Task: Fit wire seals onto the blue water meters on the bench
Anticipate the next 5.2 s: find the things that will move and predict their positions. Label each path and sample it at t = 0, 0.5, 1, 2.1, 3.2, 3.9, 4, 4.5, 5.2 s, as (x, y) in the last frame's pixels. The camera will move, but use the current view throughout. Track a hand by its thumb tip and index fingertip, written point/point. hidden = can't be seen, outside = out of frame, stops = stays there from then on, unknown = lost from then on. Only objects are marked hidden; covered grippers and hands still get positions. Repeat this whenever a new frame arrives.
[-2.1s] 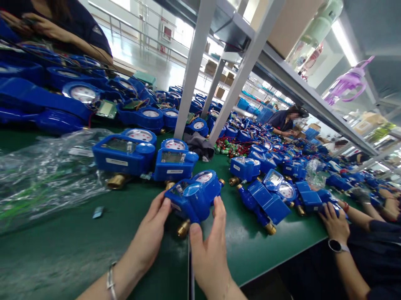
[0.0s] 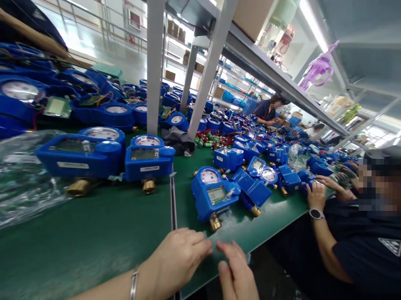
light blue seal with green wire: (216, 247) (220, 222) (206, 214) (201, 217) (224, 232) (217, 234) stops
left hand: (207, 250)/(209, 255) (192, 218)/(197, 223) (192, 221)/(199, 216) (193, 223)/(201, 218) (195, 234)/(190, 243) (198, 232)/(196, 241) stops
right hand: (223, 264)/(220, 245) (225, 227)/(225, 221) (211, 214)/(210, 213) (204, 214)/(203, 219) (224, 235)/(224, 227) (215, 243)/(223, 229) (215, 243)/(222, 229) (216, 246)/(221, 231) (216, 247)/(221, 233)

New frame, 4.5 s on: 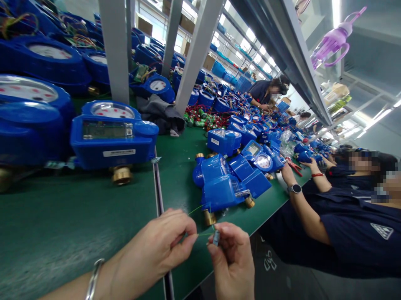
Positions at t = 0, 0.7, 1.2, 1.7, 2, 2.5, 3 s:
left hand: (194, 235)/(191, 243) (193, 236)/(189, 246) (193, 239)/(190, 248) (192, 238)/(189, 247) (192, 237)/(189, 247) (192, 237)/(188, 247) (193, 241)/(188, 251)
right hand: (214, 248)/(221, 231) (214, 248)/(221, 232) (214, 247)/(216, 238) stops

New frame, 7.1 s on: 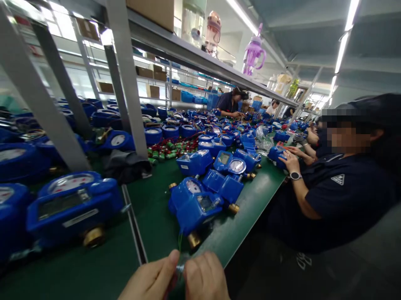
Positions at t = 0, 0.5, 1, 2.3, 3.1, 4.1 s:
light blue seal with green wire: (180, 269) (176, 269) (178, 263) (187, 285) (181, 281) (178, 274)
right hand: (192, 273)/(183, 269) (182, 263)/(177, 281) (181, 265)/(178, 281) (193, 291)/(191, 290) (188, 280)/(183, 287) (184, 272)/(180, 287)

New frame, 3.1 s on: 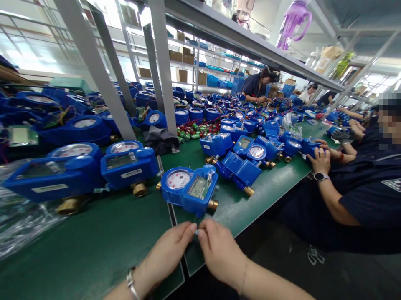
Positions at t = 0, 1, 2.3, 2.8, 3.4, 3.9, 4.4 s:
blue water meter: (189, 188) (189, 188) (185, 190) (169, 148) (172, 150) stops
blue water meter: (239, 171) (239, 171) (239, 171) (239, 171) (234, 168) (201, 204) (193, 193)
left hand: (198, 222)/(197, 239) (196, 218)/(196, 229) (166, 212)/(171, 224) unknown
right hand: (202, 232)/(198, 236) (200, 226)/(196, 236) (181, 207)/(212, 185) (167, 166)/(195, 148) (239, 174)/(250, 165) (191, 226)/(210, 210) (199, 223)/(186, 210)

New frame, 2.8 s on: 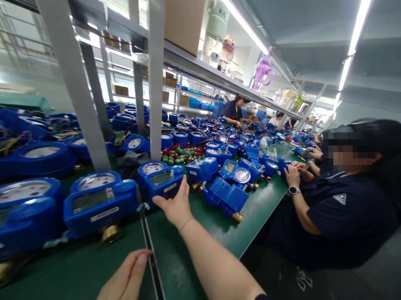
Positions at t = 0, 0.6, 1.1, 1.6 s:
blue water meter: (224, 196) (226, 197) (196, 243) (186, 230)
right hand: (157, 202)/(187, 178) (232, 203)/(242, 192) (186, 275)/(207, 250) (194, 270)/(182, 254)

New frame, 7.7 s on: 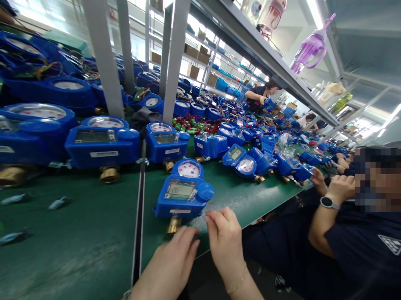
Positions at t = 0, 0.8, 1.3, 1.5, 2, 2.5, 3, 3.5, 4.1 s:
light blue seal with green wire: (204, 217) (207, 217) (220, 230) (222, 228) (218, 232) (217, 232) (215, 233) (211, 235) (206, 238)
left hand: (192, 241)/(200, 238) (197, 236)/(201, 228) (197, 263)/(204, 273) (197, 250)/(210, 240) (198, 239)/(203, 239) (198, 238)/(203, 238) (196, 242)/(202, 239) (197, 240)/(201, 241) (199, 241)/(209, 231)
right hand: (211, 218)/(205, 217) (214, 219)/(205, 220) (218, 234)/(215, 223) (221, 233)/(217, 220) (225, 231)/(216, 222) (222, 234)/(215, 223) (215, 239)/(214, 223) (217, 237)/(210, 224) (207, 248)/(217, 229)

